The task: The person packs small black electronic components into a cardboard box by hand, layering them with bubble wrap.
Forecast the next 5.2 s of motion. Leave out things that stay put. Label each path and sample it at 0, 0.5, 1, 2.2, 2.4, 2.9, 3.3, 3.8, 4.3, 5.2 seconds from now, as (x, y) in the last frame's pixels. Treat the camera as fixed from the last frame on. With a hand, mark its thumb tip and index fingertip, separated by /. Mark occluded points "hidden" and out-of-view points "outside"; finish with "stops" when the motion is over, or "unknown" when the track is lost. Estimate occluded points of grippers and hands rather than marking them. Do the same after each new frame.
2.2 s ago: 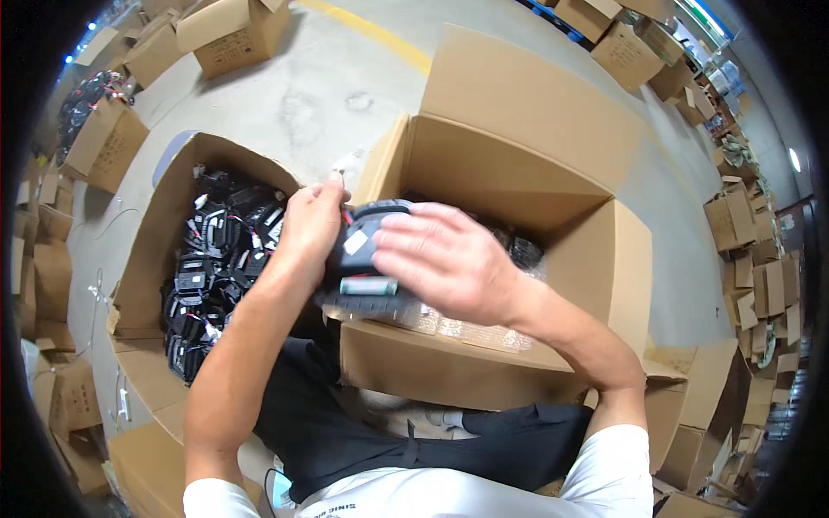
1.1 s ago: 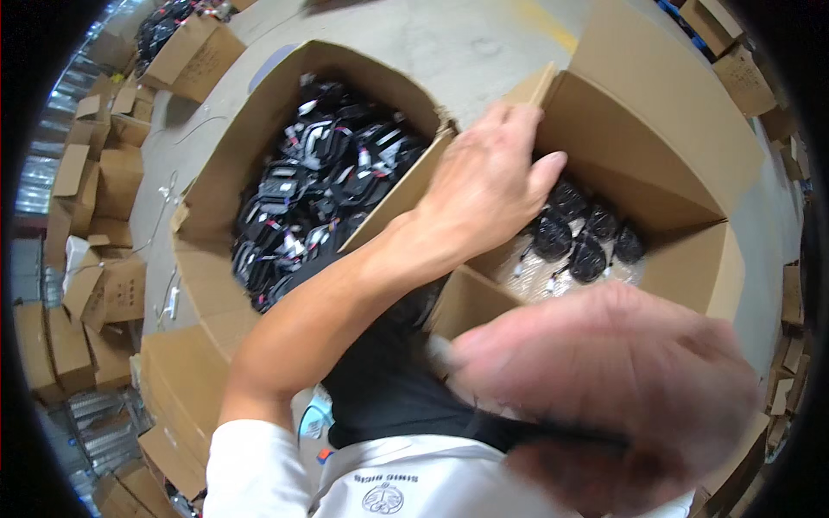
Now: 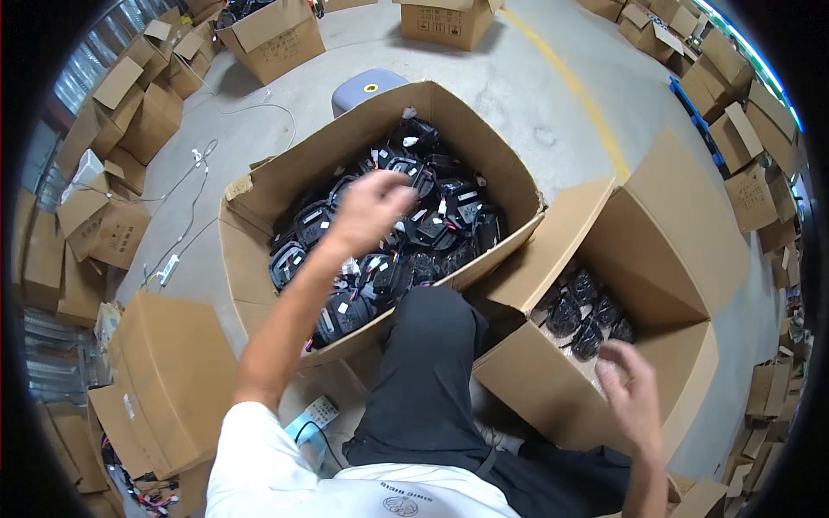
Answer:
black electronic component: (313, 223) (360, 195) (365, 186) (647, 361) (618, 369) (603, 366) (603, 365) (621, 343) stops
black electronic component: hidden hidden hidden (463, 188) (498, 108) (611, 239) (616, 238) (636, 236) (595, 295) hidden
left hand: (404, 191)/(398, 180) (365, 211)/(334, 183) (368, 187)/(355, 176) (463, 202)/(444, 195) (511, 133)/(488, 122) (604, 256)/(595, 230) (606, 258)/(597, 228) (622, 264)/(611, 235) (597, 302)/(618, 267) (552, 219)/(542, 200)
right hand: (601, 372)/(603, 353) (561, 387)/(580, 370) (569, 378)/(584, 359) (652, 355)/(652, 352) (617, 359)/(623, 363) (611, 358)/(611, 366) (605, 362)/(616, 366) (628, 311)/(614, 307) (589, 307)/(597, 293) (578, 322)/(577, 321)

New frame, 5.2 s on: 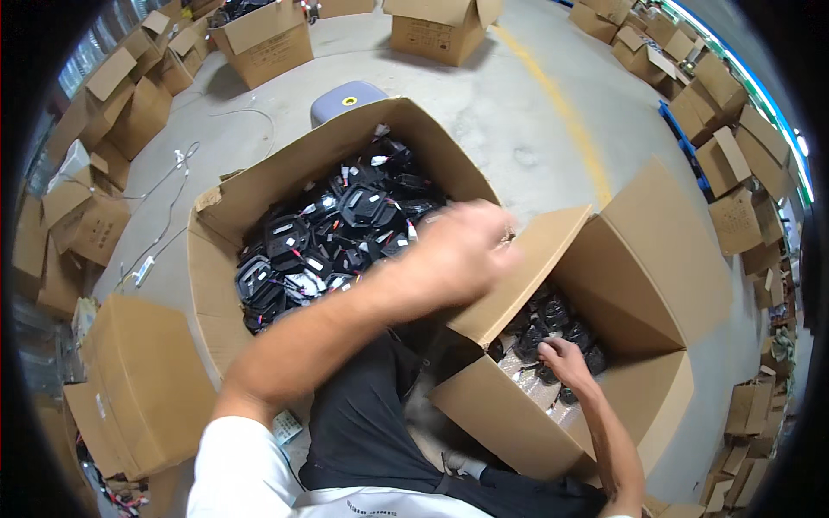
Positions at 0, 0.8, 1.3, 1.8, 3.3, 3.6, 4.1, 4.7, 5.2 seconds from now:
black electronic component: hidden (473, 171) (560, 367) (499, 377) (515, 369) stops
black electronic component: hidden hidden (344, 219) (409, 208) (540, 394) stops
black electronic component: hidden hidden hidden hidden (281, 227) (398, 183) (569, 408) (552, 424) hidden
left hand: (512, 252)/(505, 230) (450, 171)/(435, 152) (378, 236)/(366, 226) (463, 203)/(456, 182) (312, 243)/(281, 229) (380, 184)/(405, 185) (528, 334)/(560, 301) (513, 351)/(560, 315) (522, 327)/(558, 282)
right hand: (544, 351)/(544, 349) (459, 246)/(477, 176) (560, 372)/(568, 369) (506, 390)/(515, 387) (561, 382)/(564, 378) (579, 317)/(568, 289) (575, 389)/(576, 390) (563, 416)/(561, 424) (553, 427)/(561, 422)

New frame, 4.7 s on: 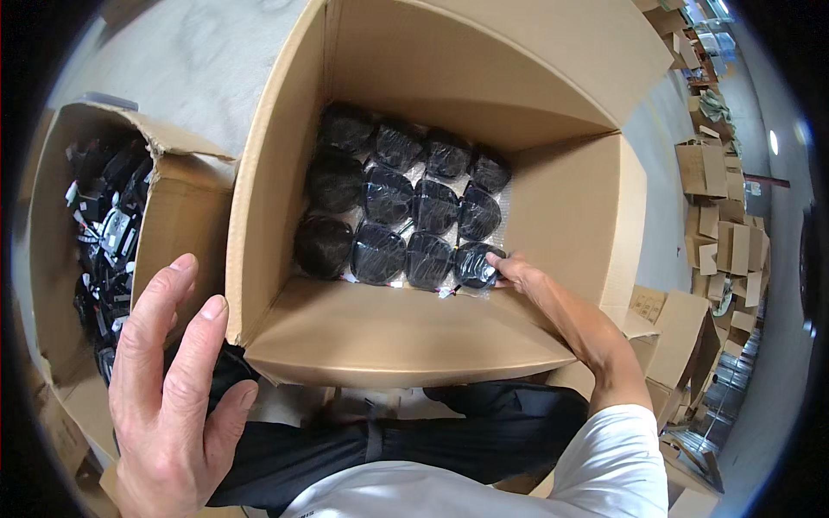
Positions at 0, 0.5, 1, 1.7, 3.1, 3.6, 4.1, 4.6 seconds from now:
bubble wrap sheet: hidden hidden hidden (600, 365) (623, 392) hidden hidden (632, 392)
left hand: (226, 390)/(219, 299) (170, 394)/(97, 327) (239, 470)/(245, 472) (125, 467)/(121, 454) (343, 477)/(355, 474) (679, 473)/(733, 419) unknown
right hand: (482, 256)/(486, 263) (478, 269)/(486, 258) (526, 230)/(523, 214) (600, 371)/(592, 372) (645, 382)/(637, 385) unknown

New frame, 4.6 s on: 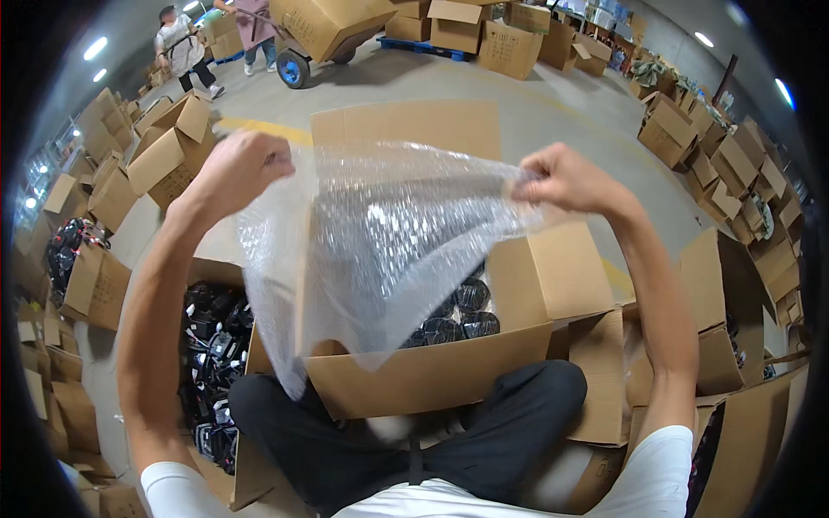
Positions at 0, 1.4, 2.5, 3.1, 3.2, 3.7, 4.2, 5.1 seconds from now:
bubble wrap sheet: (382, 240) (448, 292) (418, 301) stops
black electronic component: hidden hidden hidden (211, 212) (252, 200) (424, 206) (377, 271) hidden
black electronic component: hidden hidden hidden (168, 264) (204, 263) (200, 214) (253, 234) (286, 224)
left hand: (285, 174)/(280, 167) (377, 296)/(374, 295) (220, 306)/(218, 293) (180, 299)/(182, 270) (223, 299)/(205, 261) (224, 252)/(210, 250) (252, 286)/(227, 276) (272, 258)/(272, 259)
right hand: (520, 201)/(521, 198) (462, 339)/(459, 312) (422, 381)/(418, 359) (268, 309)/(267, 291) (251, 270)/(241, 267) (426, 174)/(398, 187) (373, 251)/(376, 252) (358, 245)/(362, 246)

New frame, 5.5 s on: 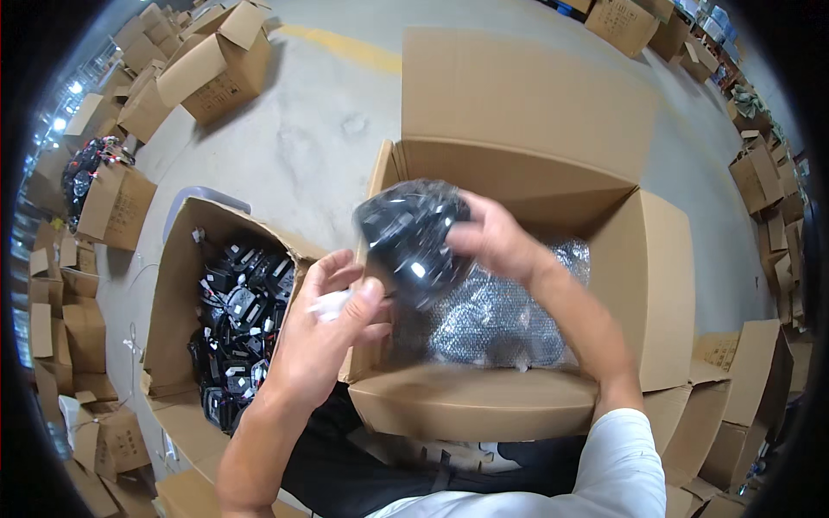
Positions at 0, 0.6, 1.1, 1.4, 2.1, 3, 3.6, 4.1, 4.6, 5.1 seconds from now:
black electronic component: (414, 240) (463, 246) stops
black electronic component: hidden hidden hidden hidden (182, 269) (510, 239) (508, 245) (503, 249) (496, 254) (496, 254)
black electronic component: hidden hidden hidden hidden (153, 271) (320, 233) (361, 280) (461, 253) (528, 258) (556, 259)
left hand: (366, 280)/(351, 260) (393, 341)/(355, 283) (298, 290)/(298, 270) (272, 290)/(259, 255) (149, 288)/(153, 262) (318, 261)/(320, 235) (357, 281)/(353, 267) (371, 255)/(409, 295) (389, 288)/(404, 298) (252, 256)/(253, 246)
right hand: (452, 229)/(426, 203) (462, 251)/(476, 232) (463, 316)/(465, 295) (500, 417)/(505, 387) (473, 392)/(473, 363) (527, 223)/(512, 217) (490, 260)/(496, 244) (488, 268)/(481, 234) (555, 250)/(563, 249) (513, 350)/(511, 332)

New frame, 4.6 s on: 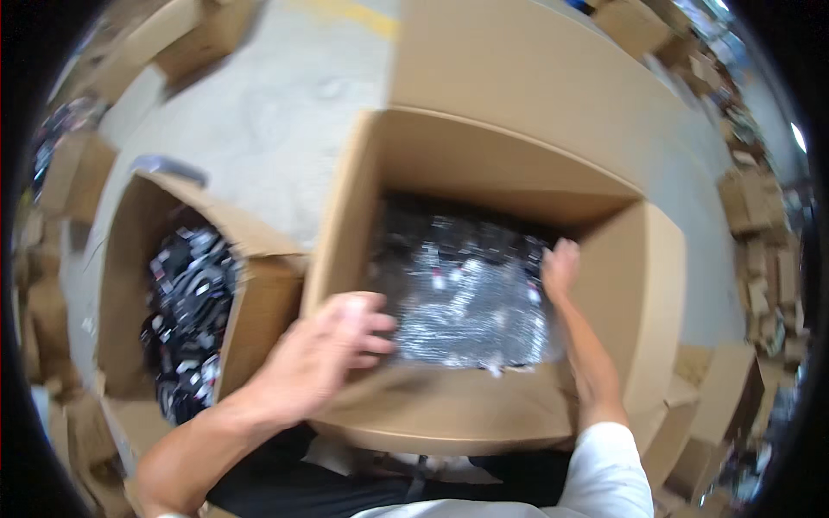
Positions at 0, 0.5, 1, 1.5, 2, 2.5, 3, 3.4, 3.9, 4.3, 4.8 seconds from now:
black electronic component: (534, 255) (564, 262) stops
black electronic component: hidden hidden (221, 272) (146, 329) (462, 288) (418, 284) stops
black electronic component: hidden hidden (265, 293) (268, 271) (272, 249) (208, 215) (507, 285) (476, 282) (482, 290) (440, 308) (440, 308)
black electronic component: hidden hidden hidden hidden hidden hidden hidden hidden (267, 264) (252, 266) (231, 280)
black electronic component: hidden (273, 273) (273, 273) (273, 273) (273, 273) (273, 273) (273, 273) (273, 273) (273, 273) (273, 273) (297, 273)
left hand: (381, 300)/(398, 304) (212, 237)/(216, 222) (246, 285)/(237, 275) (165, 265)/(188, 228) (280, 245)/(276, 246) (156, 238)/(162, 204) (302, 259)/(335, 232) (162, 212)/(202, 187) (269, 280)/(262, 247) (235, 263)/(236, 259) (314, 300)/(300, 254)
right hand: (564, 251)/(572, 252) (514, 370)/(513, 346) (481, 438)/(492, 405) (228, 368)/(181, 328) (476, 275)/(481, 276) (445, 248)/(472, 217) (501, 273)/(513, 261) (485, 281)/(487, 282) (503, 295)/(518, 296) (481, 313)/(485, 294) (282, 389)/(260, 352)

